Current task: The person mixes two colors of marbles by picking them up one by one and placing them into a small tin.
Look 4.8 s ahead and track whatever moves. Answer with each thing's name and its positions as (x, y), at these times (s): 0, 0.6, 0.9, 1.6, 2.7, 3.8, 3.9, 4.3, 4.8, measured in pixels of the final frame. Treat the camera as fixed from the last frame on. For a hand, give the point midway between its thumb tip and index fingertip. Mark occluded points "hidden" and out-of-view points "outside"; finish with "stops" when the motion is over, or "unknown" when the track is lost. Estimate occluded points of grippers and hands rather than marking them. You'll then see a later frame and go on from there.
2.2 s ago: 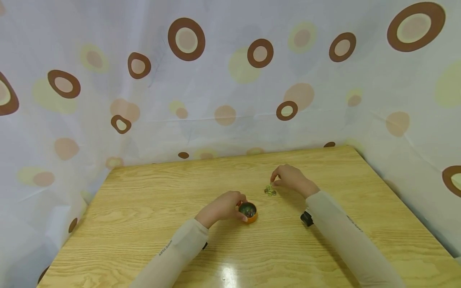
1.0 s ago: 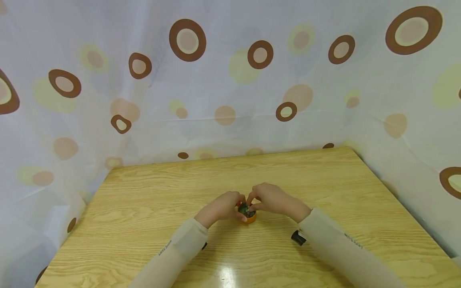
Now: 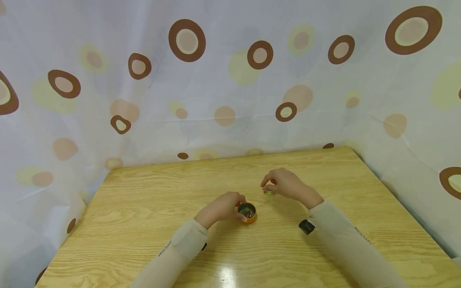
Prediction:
green-tinted glass marble: (273, 194) (273, 194) (273, 194) (273, 190) (260, 189) hidden hidden hidden hidden
right hand: (267, 187) (276, 187) (277, 189) (276, 187) (266, 187) (257, 196) (259, 195) (268, 187) (273, 187)

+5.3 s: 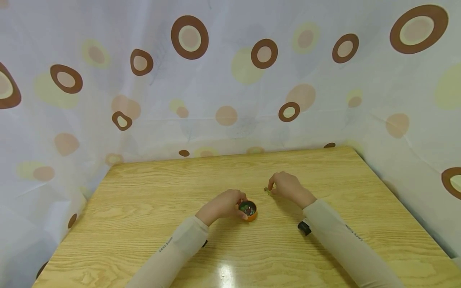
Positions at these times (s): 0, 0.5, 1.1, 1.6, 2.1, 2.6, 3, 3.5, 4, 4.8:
yellow-green glass marble: (269, 191) (269, 192) (267, 189) (258, 195) (250, 206) hidden hidden hidden hidden hidden
right hand: (274, 190) (273, 191) (271, 189) (262, 194) (254, 205) (258, 198) (265, 189) (273, 185) stops

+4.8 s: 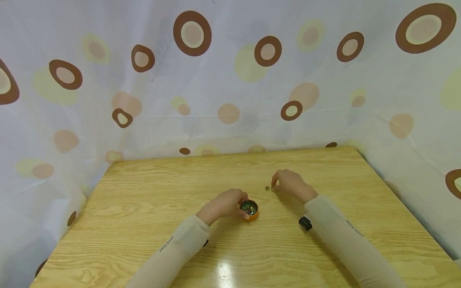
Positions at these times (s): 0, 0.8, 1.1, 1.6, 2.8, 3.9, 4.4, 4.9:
pale yellow glass marble: (273, 189) (264, 190) (259, 197) (254, 206) hidden hidden hidden hidden
dark amber glass marble: (267, 188) hidden hidden hidden hidden (267, 189) (265, 190) (256, 200)
right hand: (277, 186) (268, 190) (263, 196) (257, 204) (267, 187) (270, 187) (269, 189) (261, 198)

